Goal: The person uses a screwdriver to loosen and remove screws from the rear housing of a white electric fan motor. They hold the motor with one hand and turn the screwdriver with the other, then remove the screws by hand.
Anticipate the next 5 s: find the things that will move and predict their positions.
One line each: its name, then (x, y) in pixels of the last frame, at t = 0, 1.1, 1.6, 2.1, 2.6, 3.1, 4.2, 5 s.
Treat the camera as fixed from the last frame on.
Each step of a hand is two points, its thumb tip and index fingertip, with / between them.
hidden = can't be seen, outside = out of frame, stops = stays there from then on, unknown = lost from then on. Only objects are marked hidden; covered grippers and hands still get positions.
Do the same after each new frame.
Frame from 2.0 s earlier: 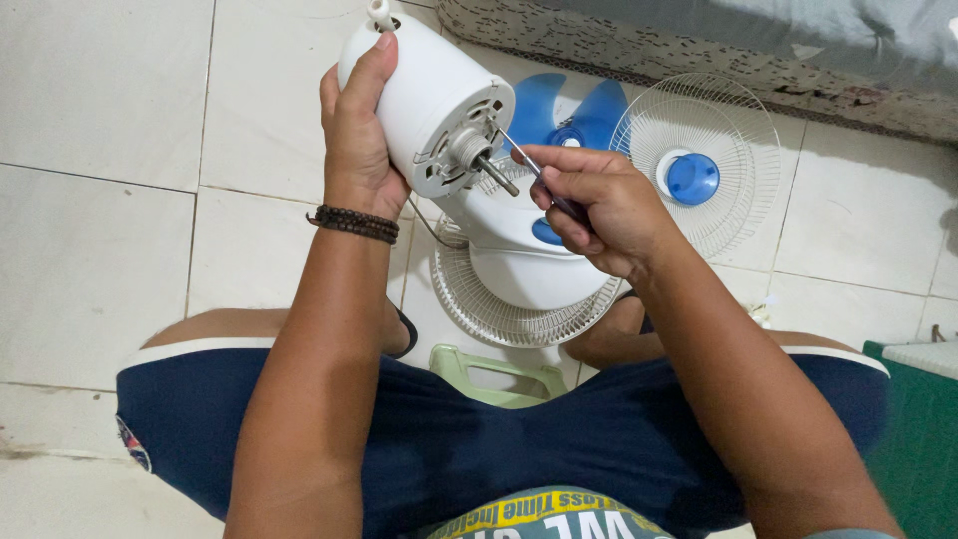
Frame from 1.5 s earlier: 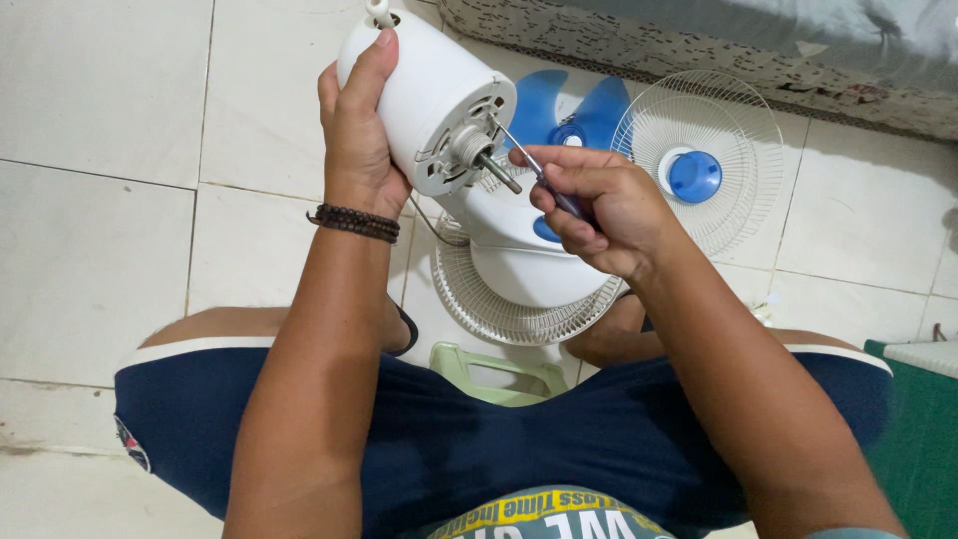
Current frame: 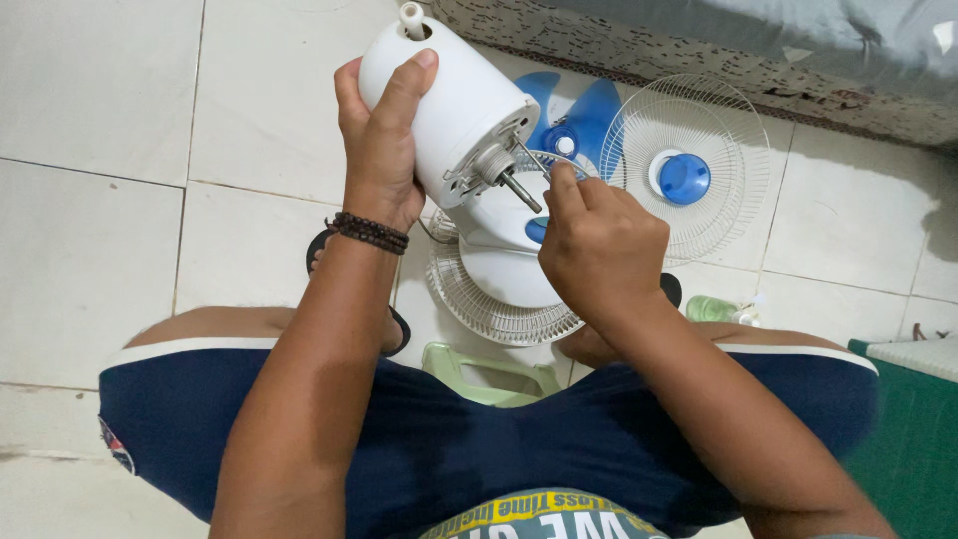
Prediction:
screwdriver with clear purple handle: (546, 175) (562, 181) (568, 179) (562, 176) (562, 172) (560, 172) (568, 176) (570, 171)
right hand: (556, 193)/(558, 171) (555, 207)/(573, 168) (565, 195)/(580, 178) (566, 203)/(587, 191) (582, 185)/(580, 184) (555, 206)/(583, 188) (565, 193)/(587, 193) (573, 191)/(595, 184)

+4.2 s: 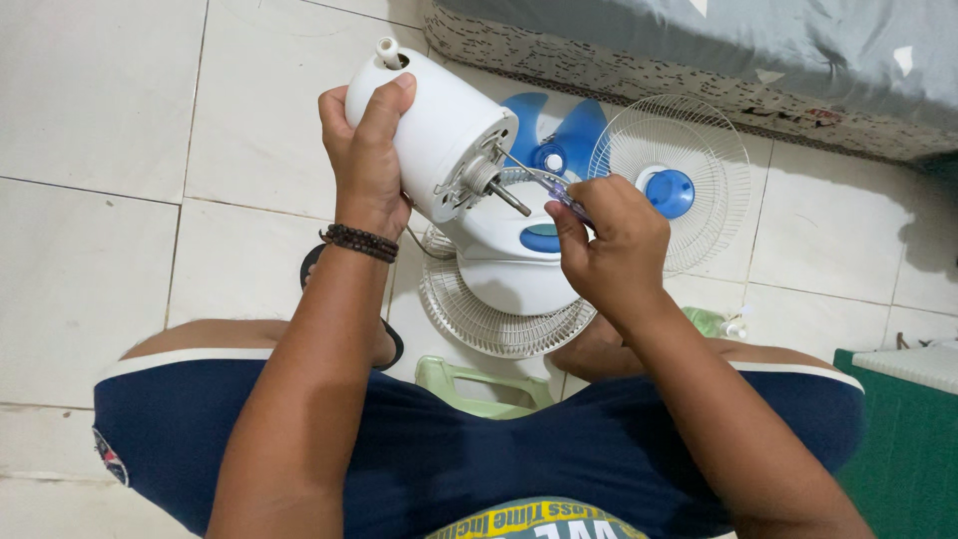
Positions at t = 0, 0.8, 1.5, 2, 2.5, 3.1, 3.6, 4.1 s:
right hand: (551, 203)/(571, 203) (558, 201)/(578, 194) (567, 207)/(581, 194) (580, 200)/(579, 175) (579, 202)/(595, 195) (576, 204)/(598, 194) (581, 204)/(592, 194) (589, 199)/(595, 172)

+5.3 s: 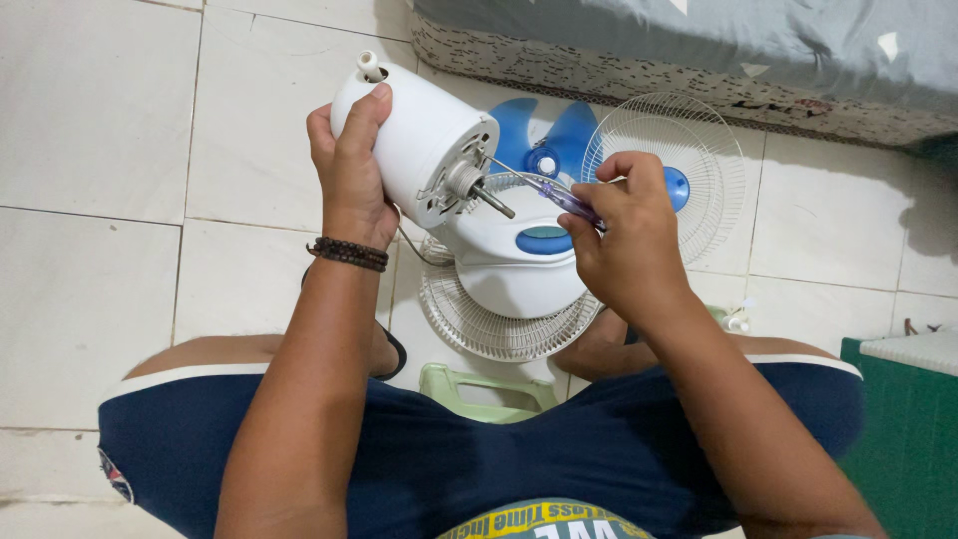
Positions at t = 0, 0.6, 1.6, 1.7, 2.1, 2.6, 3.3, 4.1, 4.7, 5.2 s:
white electric fan motor head: (418, 144) (418, 145) (418, 145) (418, 145) (421, 145) (428, 147) (438, 154) (442, 156) (444, 158) (409, 159)
screwdriver with clear purple handle: (549, 192) (543, 184) (545, 183) (544, 183) (542, 181) (546, 189) (540, 203) (546, 185) (551, 176) (575, 169)
small metal screw: (485, 154) (485, 156) (486, 155) (486, 155) (488, 157) (497, 164) (502, 168) (504, 174) (509, 174) (532, 161)
left hand: (376, 92)/(357, 99) (379, 93)/(358, 98) (378, 92)/(358, 98) (378, 91)/(358, 98) (382, 90)/(361, 97) (392, 94)/(368, 97) (406, 102)/(378, 104) (408, 105)/(380, 104) (413, 106)/(384, 105) (365, 109)/(352, 108)
right hand: (567, 219)/(575, 191) (564, 202)/(566, 183) (568, 207)/(572, 190) (567, 207)/(573, 196) (552, 200)/(556, 181) (541, 206)/(557, 181) (533, 220)/(555, 204) (507, 182)/(514, 183) (515, 177)/(522, 186) (538, 162)/(550, 169)

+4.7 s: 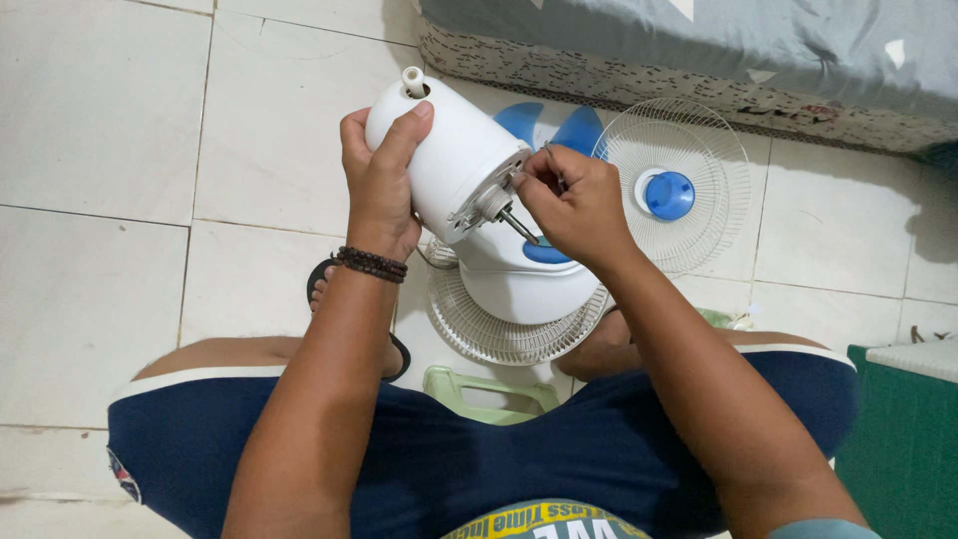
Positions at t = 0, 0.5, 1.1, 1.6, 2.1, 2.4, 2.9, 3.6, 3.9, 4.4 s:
white electric fan motor head: (451, 159) (415, 159) (380, 153) (378, 159) (382, 158) (391, 145) (409, 148) (402, 154) stops
screwdriver with clear purple handle: (557, 177) (581, 170) (499, 159) (446, 143) (498, 124) (578, 145) (556, 231) (500, 233) (489, 221) (484, 219)
small metal screw: (515, 175) (538, 162) hidden hidden (463, 152) hidden hidden hidden hidden hidden
left hand: (421, 107)/(391, 106) (373, 110)/(359, 109) (324, 108)/(332, 103) (327, 116)/(326, 110) (328, 114)/(329, 107) (340, 97)/(335, 96) (366, 94)/(351, 95) (347, 99)/(372, 107) (333, 100)/(366, 98) (329, 98)/(362, 95)
right hand: (521, 178)/(528, 187) (544, 163)/(555, 170) (477, 167)/(480, 165) (456, 156)/(451, 158) (474, 131)/(477, 132) (565, 151)/(559, 124) (564, 244)/(544, 216) (509, 248)/(496, 226) (499, 231)/(484, 214) (497, 227)/(481, 215)

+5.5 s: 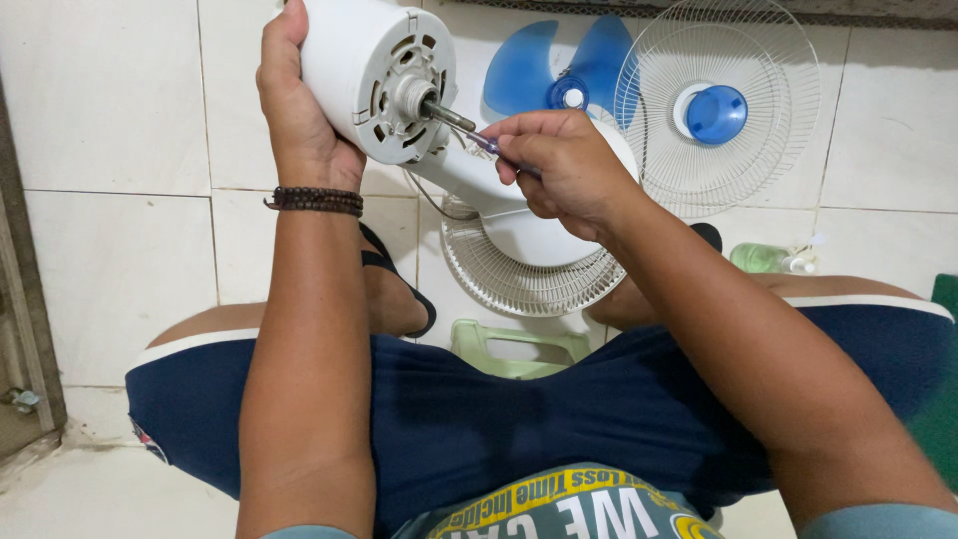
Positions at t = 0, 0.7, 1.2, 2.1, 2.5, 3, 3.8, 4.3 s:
screwdriver with clear purple handle: (488, 145) (490, 144) (497, 126) (506, 132) (505, 134) (510, 128) (507, 130) (505, 142)
left hand: (285, 8)/(330, 10) (315, 18)/(321, 39) (310, 0)/(334, 48) (299, 4)/(346, 26) (306, 8)/(350, 30) (301, 9)/(341, 36) (309, 13)/(317, 35) (302, 11)/(313, 31)
right hand: (506, 141)/(480, 142) (507, 149)/(504, 180) (507, 143)/(503, 128) (514, 146)/(509, 123) (522, 135)/(539, 152) (508, 141)/(526, 114) (515, 155)/(526, 113) (515, 163)/(534, 146)

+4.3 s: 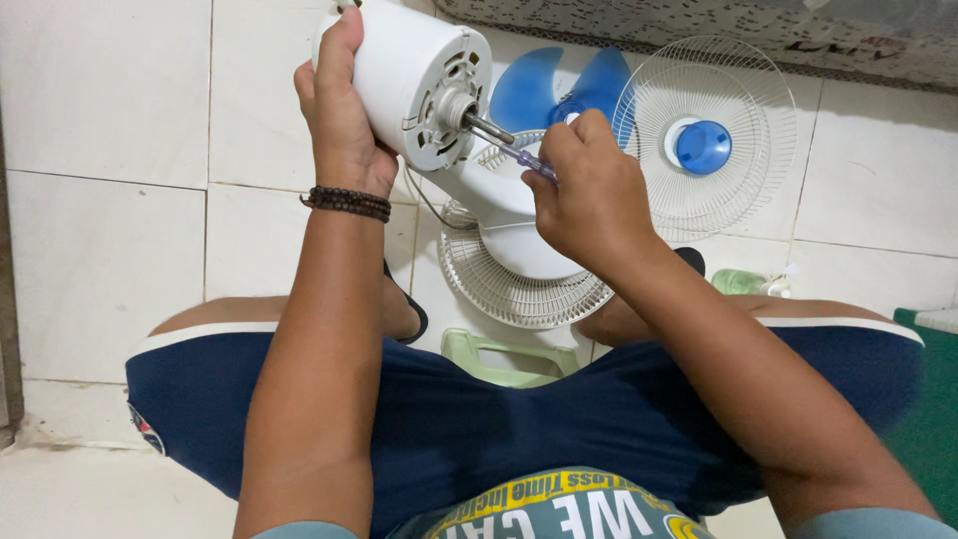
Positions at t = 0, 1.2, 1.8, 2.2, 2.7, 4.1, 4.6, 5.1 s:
left hand: (345, 20)/(345, 40) (351, 20)/(349, 41) (352, 23)/(350, 45) (352, 24)/(352, 45) (354, 25)/(352, 48) (358, 24)/(352, 47) (358, 24)/(354, 46) (366, 25)/(357, 47)

